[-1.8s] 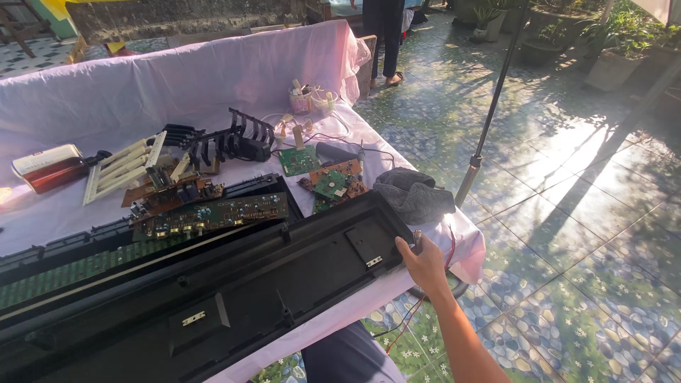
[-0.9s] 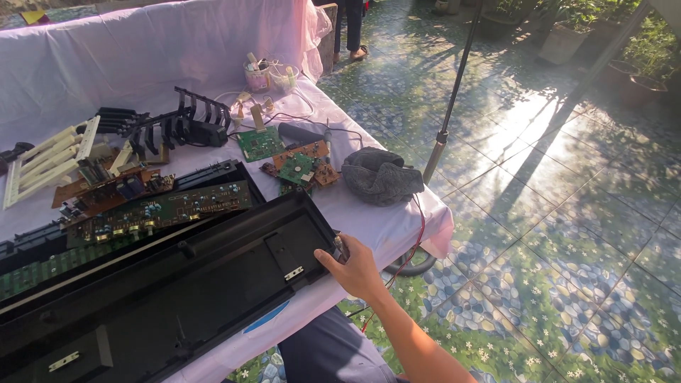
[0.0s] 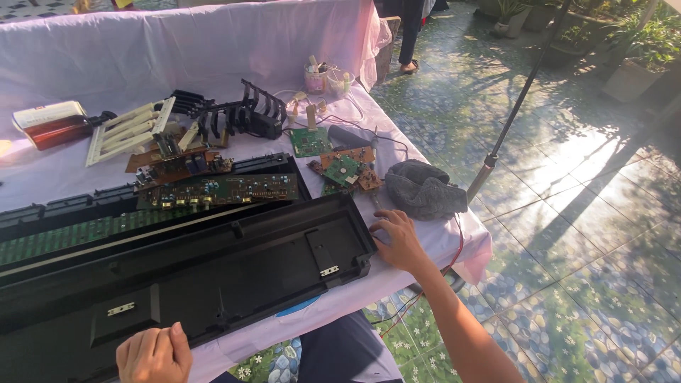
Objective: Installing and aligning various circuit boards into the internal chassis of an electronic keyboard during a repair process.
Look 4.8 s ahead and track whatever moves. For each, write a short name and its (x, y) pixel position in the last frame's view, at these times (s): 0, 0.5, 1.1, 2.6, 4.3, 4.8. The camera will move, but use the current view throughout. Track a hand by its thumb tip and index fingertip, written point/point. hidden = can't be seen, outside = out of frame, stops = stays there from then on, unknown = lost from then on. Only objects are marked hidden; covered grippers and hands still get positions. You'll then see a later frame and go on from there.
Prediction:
black plastic keyboard chassis panel: (144, 298) (130, 295) (114, 296) (91, 325) hidden hidden
brown circuit board with metal shield and white discs: (154, 160) (154, 160) (154, 160) (143, 157) outside outside
left hand: (173, 324)/(173, 344) (164, 329)/(172, 344) (171, 330)/(183, 345) (184, 323)/(193, 344) unknown
right hand: (371, 238)/(371, 233) (375, 222)/(377, 202) (317, 188)/(318, 176) (159, 158)/(153, 146) outside outside

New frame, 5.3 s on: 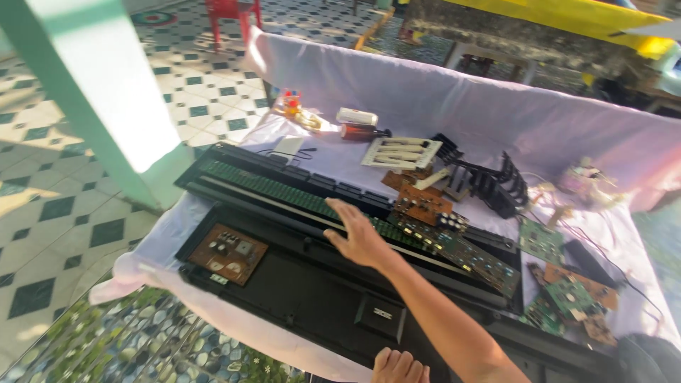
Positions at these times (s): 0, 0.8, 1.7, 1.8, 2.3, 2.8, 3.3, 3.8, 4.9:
black plastic keyboard chassis panel: (367, 303) (365, 308) (376, 304) (377, 303) (380, 304) stops
orange circuit board with capacitors: (428, 207) (430, 207) outside outside outside outside outside outside outside
right hand: (326, 233)/(328, 200) (448, 227)/(452, 208) outside outside outside outside outside outside outside

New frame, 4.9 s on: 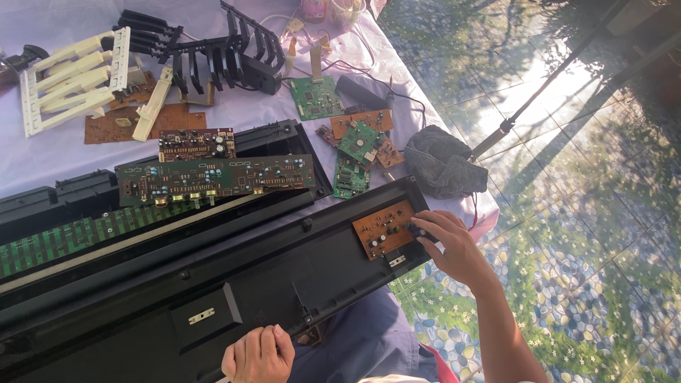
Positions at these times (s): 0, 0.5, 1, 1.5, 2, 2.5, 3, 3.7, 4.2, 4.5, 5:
black plastic keyboard chassis panel: (197, 305) (193, 309) (192, 310) (197, 309) (197, 308) (196, 309) (196, 308) (194, 310) (193, 311) (188, 316) (191, 319)
orange circuit board with capacitors: (389, 230) (387, 232) (380, 239) (327, 263) (336, 260) (343, 255) (343, 255) (342, 257) (334, 265) stops
long green circuit board: (216, 179) (216, 179) (216, 179) (216, 179) (216, 179) (216, 179) (216, 179) (216, 179) (216, 179) (215, 180) (230, 175)
right hand: (418, 239)/(411, 220) (415, 243)/(408, 223) (408, 250)/(402, 232) (357, 273)/(354, 264) (365, 276)/(360, 254) (376, 266)/(368, 246) (383, 263)/(370, 245) (375, 271)/(364, 246) (268, 210)/(254, 175) (238, 208)/(225, 157) (241, 193)/(230, 151)

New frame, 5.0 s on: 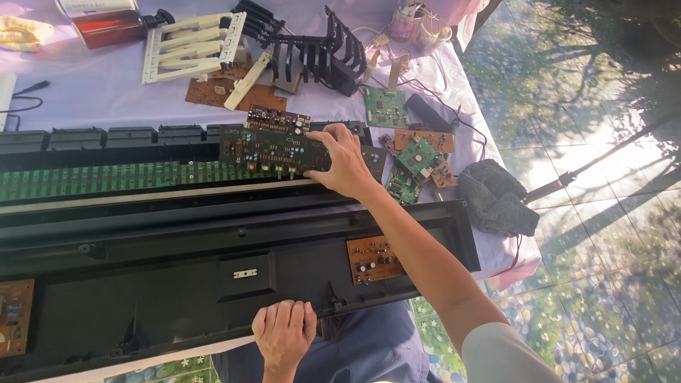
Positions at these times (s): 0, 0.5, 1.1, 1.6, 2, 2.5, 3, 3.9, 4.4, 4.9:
black plastic keyboard chassis panel: (239, 271) (240, 269) (236, 274) (219, 279) (218, 285) (214, 285) (211, 284) stops
long green circuit board: (301, 155) (314, 213) (342, 257) (216, 278) (156, 288) (151, 291) (153, 293) (142, 297) stops
left hand: (305, 303)/(301, 311) (306, 301)/(301, 310) (307, 301)/(301, 312) (310, 303)/(303, 296) (307, 307)/(299, 298) (309, 304)/(301, 300) (302, 306)/(301, 303) stops
right hand: (306, 174)/(309, 134) (334, 234)/(329, 184) (349, 276)/(342, 235) (221, 303)/(221, 253) (161, 311)/(153, 271) (169, 314)/(156, 279) (225, 306)/(224, 259) (239, 309)/(234, 253) (231, 308)/(227, 256) (232, 303)/(237, 267)

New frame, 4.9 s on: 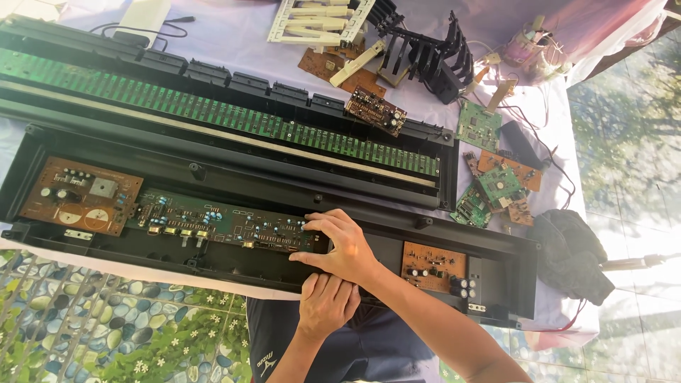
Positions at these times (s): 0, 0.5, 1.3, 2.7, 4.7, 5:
black plastic keyboard chassis panel: (273, 234) (283, 235) (291, 237) stops
orange circuit board with capacitors: (436, 269) (436, 269) (436, 269) (436, 269) (488, 279) (491, 285)
long green circuit board: (226, 224) (232, 227) (226, 226) (249, 237) (270, 273) (351, 262)
left hand: (354, 283)/(348, 286) (353, 285)/(348, 284) (316, 314)/(325, 306) (152, 263)/(163, 246) (221, 260)/(241, 238) (323, 222)/(333, 200)
right hand: (293, 259)/(306, 228) (299, 256)/(310, 225) (288, 255)/(300, 221) (344, 269)/(337, 240) (505, 310)/(519, 286) (510, 313)/(520, 290)

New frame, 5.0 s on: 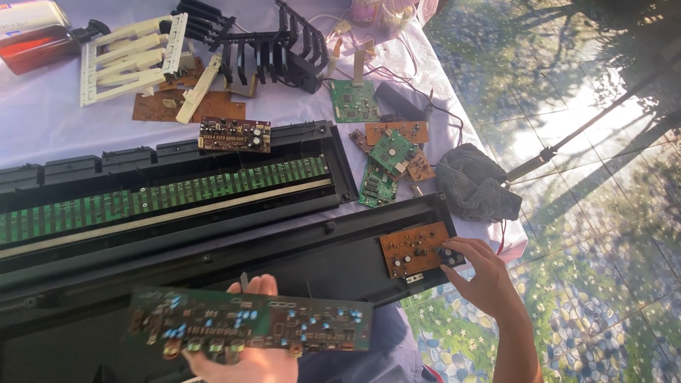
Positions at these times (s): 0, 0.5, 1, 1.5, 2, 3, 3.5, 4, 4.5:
orange circuit board with capacitors: (419, 250) (442, 203) (419, 160) (411, 160) stops
long green circuit board: (251, 321) (294, 287) (295, 286) (325, 261) (327, 272) (314, 276) (313, 272) stops
left hand: (192, 304)/(210, 263) (239, 306)/(283, 255) (240, 307)/(281, 253) (285, 279)/(299, 253) (324, 321)/(321, 323) (317, 304)/(289, 276) (316, 302)/(290, 274) (316, 303)/(288, 271) (315, 300)/(287, 267)
right hand: (442, 270)/(442, 245) (463, 230)/(474, 207) (441, 180)/(451, 158) (373, 294)/(372, 246) (377, 286)/(364, 243) (379, 282)/(378, 236) (388, 272)/(384, 231) (388, 267)/(388, 234) (389, 266)/(390, 236)

